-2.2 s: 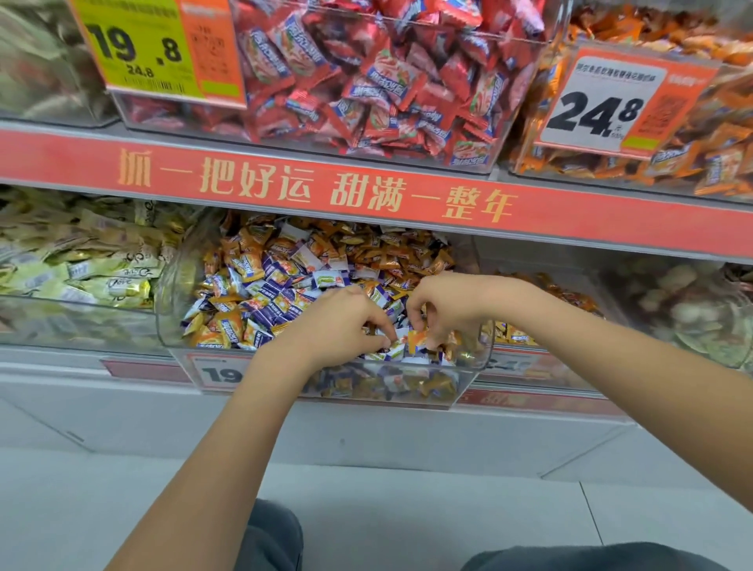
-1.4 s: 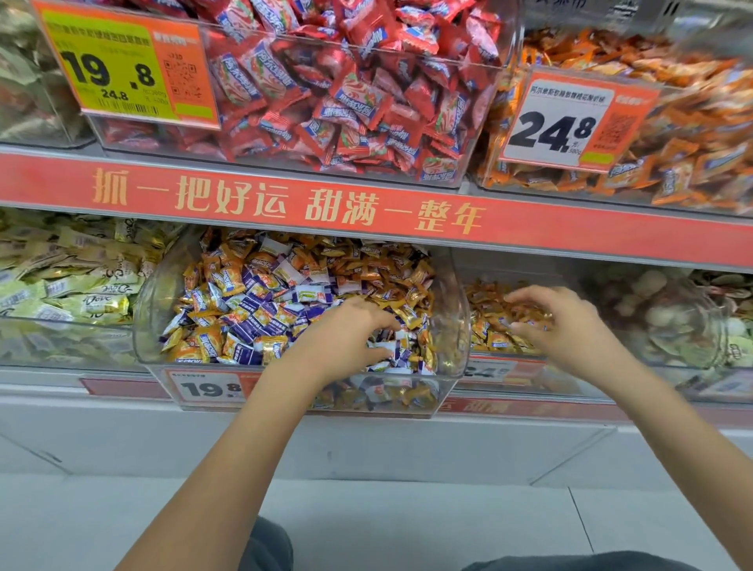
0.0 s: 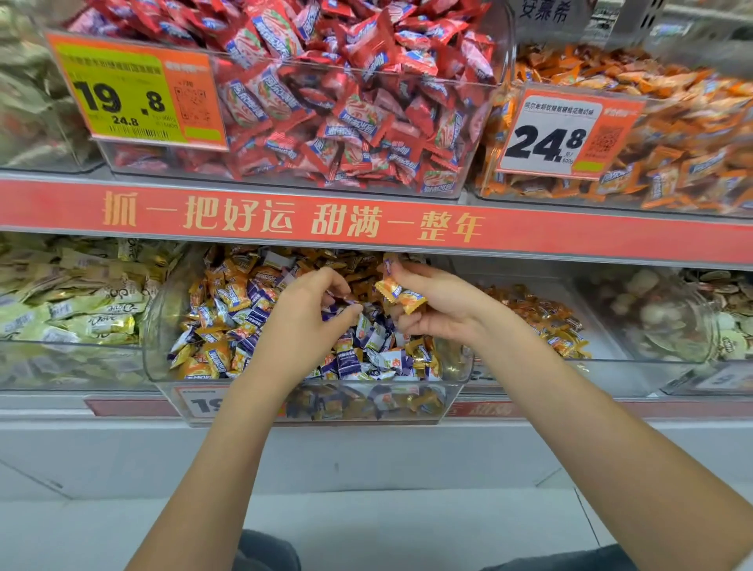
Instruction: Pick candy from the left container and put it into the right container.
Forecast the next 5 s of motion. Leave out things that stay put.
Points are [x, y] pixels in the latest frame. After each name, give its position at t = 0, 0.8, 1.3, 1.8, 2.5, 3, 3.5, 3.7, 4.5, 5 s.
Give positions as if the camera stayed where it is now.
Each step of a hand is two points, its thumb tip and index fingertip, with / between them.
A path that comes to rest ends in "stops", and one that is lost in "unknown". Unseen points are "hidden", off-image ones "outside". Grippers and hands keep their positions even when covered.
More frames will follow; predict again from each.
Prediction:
bunch of orange wrapped candies: hidden hidden hidden hidden hidden [393, 280] [429, 284] [503, 289] [503, 295] hidden
white and purple wrapped candy: hidden hidden hidden hidden hidden [394, 311] [382, 312] [350, 317] hidden hidden
left hand: [358, 302]/[349, 292] [376, 328]/[377, 331] [408, 363]/[409, 332] [386, 363]/[396, 364] [383, 359]/[388, 362] [406, 325]/[378, 282] [389, 322]/[381, 307] [350, 317]/[354, 302] [409, 355]/[415, 353] [432, 386]/[441, 359]
right hand: [385, 270]/[382, 272] [516, 291]/[511, 284] [526, 307]/[510, 305] [425, 393]/[387, 342] [400, 361]/[387, 337] [389, 291]/[386, 269] [434, 281]/[422, 274] [502, 295]/[485, 288] [506, 299]/[493, 280] [529, 313]/[527, 292]

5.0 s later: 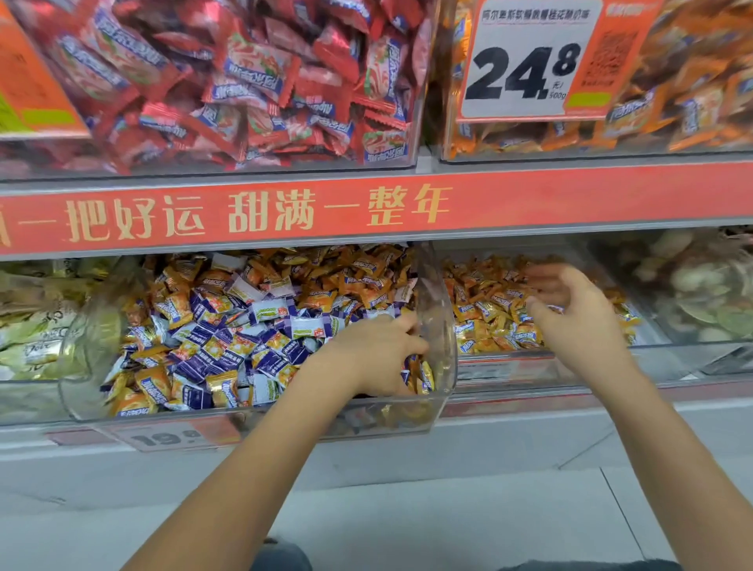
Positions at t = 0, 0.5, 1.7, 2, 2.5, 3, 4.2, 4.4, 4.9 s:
bunch of purple and white candies: hidden hidden [363, 338] [365, 320] hidden hidden hidden hidden hidden
bunch of orange wrapped candies: hidden hidden hidden hidden hidden [406, 382] [394, 310] [446, 273] hidden
left hand: [419, 390]/[430, 355] [403, 313]/[400, 317] [387, 339]/[410, 304] [382, 313]/[394, 295] [416, 391]/[432, 374] [389, 370]/[426, 383] [425, 315]/[408, 325] [388, 346]/[399, 311] [387, 301]/[407, 285]
right hand: [529, 296]/[526, 270] [531, 288]/[521, 267] [388, 341]/[388, 309] [419, 313]/[406, 286] [516, 276]/[510, 282] [482, 295]/[486, 279] [394, 321]/[379, 301] [423, 286]/[427, 264] [396, 333]/[389, 288]

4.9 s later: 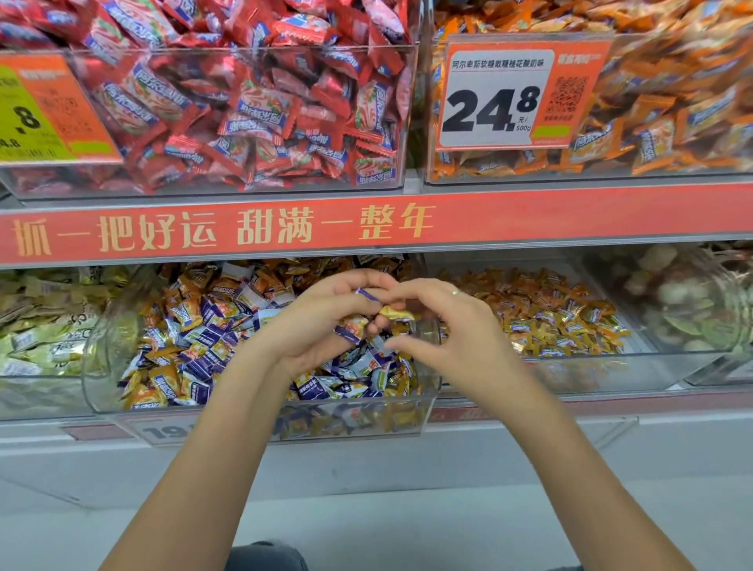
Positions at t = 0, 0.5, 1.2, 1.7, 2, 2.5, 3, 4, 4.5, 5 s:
bunch of orange wrapped candies: hidden hidden hidden [392, 330] [377, 334] [377, 318] [398, 289] hidden hidden hidden
left hand: [380, 308]/[398, 293] [412, 385]/[419, 373] [388, 374]/[420, 389] [401, 333]/[399, 334] [390, 323]/[399, 309] [370, 307]/[388, 307] [361, 318]/[371, 301] [410, 367]/[422, 351] [411, 389]/[407, 386] [366, 351]/[388, 360]
right hand: [386, 337]/[379, 296] [489, 290]/[485, 277] [463, 305]/[466, 285] [453, 286]/[446, 264] [361, 370]/[360, 267] [398, 344]/[371, 297] [409, 302]/[386, 268] [497, 300]/[488, 277] [503, 291]/[490, 279] [449, 306]/[436, 298]

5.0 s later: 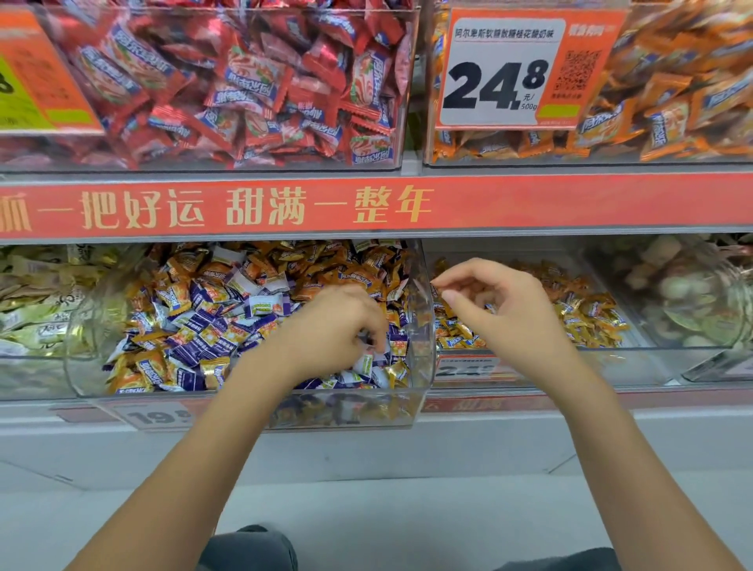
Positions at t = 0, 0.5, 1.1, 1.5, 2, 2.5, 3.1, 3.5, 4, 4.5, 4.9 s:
bunch of orange and purple candies: hidden [399, 373] [363, 299] [359, 296] hidden hidden hidden hidden hidden hidden hidden
bunch of orange wrapped candies: hidden hidden hidden hidden hidden hidden [384, 374] [398, 312] [404, 293] [451, 269] hidden
left hand: [360, 339]/[382, 349] [392, 376]/[410, 375] [386, 301]/[388, 286] [364, 275]/[390, 280] [396, 348]/[402, 330] [363, 363]/[410, 382] [399, 356]/[405, 358] [408, 296]/[409, 279] [397, 298]/[419, 282] [404, 293]/[396, 283] [380, 380]/[407, 388]
right hand: [446, 294]/[432, 286] [453, 298]/[439, 286] [352, 344]/[363, 248] [365, 308]/[344, 259] [482, 295]/[488, 252] [480, 298]/[485, 260] [476, 294]/[474, 262] [388, 349]/[386, 274] [396, 307]/[391, 268] [440, 271]/[445, 250] [475, 290]/[481, 259]

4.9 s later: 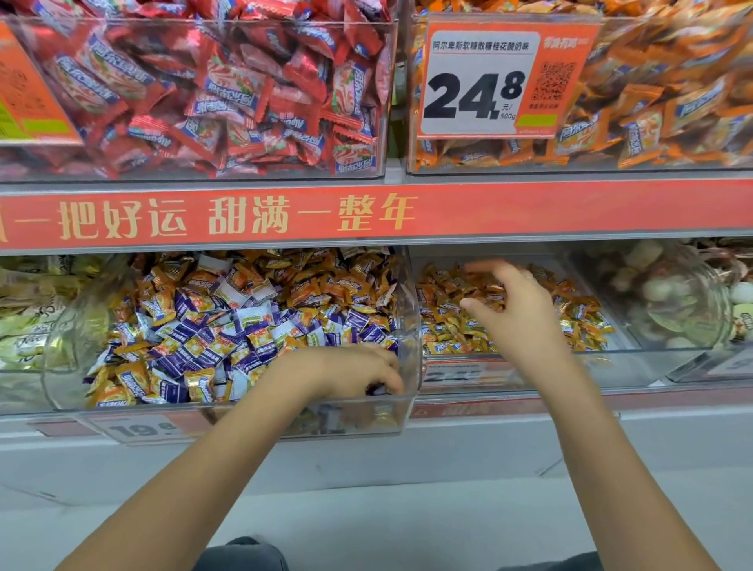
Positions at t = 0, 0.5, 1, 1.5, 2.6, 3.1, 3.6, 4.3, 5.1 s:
left hand: [369, 387]/[396, 394] [364, 382]/[382, 400] [397, 299]/[384, 297] [383, 336]/[385, 286] [394, 349]/[394, 340] [384, 294]/[369, 271] [359, 327]/[375, 274] [374, 286]/[368, 279] [312, 329]/[329, 313]
right hand: [462, 296]/[467, 264] [453, 301]/[452, 271] [404, 299]/[394, 290] [464, 290]/[455, 277] [469, 291]/[458, 281] [424, 291]/[421, 269] [470, 296]/[461, 278] [409, 302]/[408, 258] [453, 309]/[455, 313]

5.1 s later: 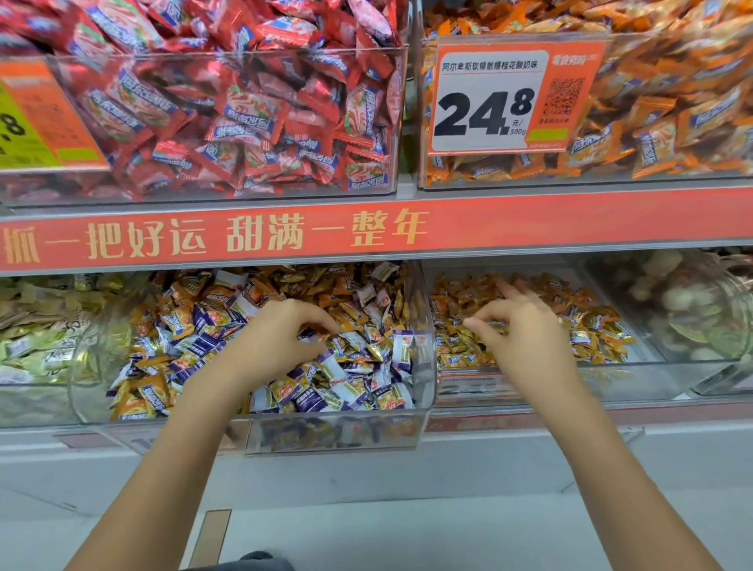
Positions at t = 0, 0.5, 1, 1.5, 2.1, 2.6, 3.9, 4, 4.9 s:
bunch of gold wrapped candies: hidden hidden hidden [368, 315] [396, 345] [380, 336] hidden hidden hidden
orange wrapped candy: hidden hidden hidden hidden hidden hidden [405, 302] [423, 315] hidden
left hand: [326, 342]/[342, 326] [346, 328]/[348, 290] [366, 315]/[360, 304] [385, 284]/[382, 282] [421, 322]/[430, 294] [401, 291]/[399, 308] [397, 287]/[396, 291] [414, 295]/[416, 306] [409, 363]/[411, 327]
right hand: [466, 321]/[468, 325] [457, 312]/[453, 314] [460, 309]/[452, 314] [512, 291]/[502, 277] [420, 337]/[408, 311] [418, 336]/[415, 285] [429, 320]/[419, 289] [420, 321]/[410, 305] [497, 307]/[489, 300]

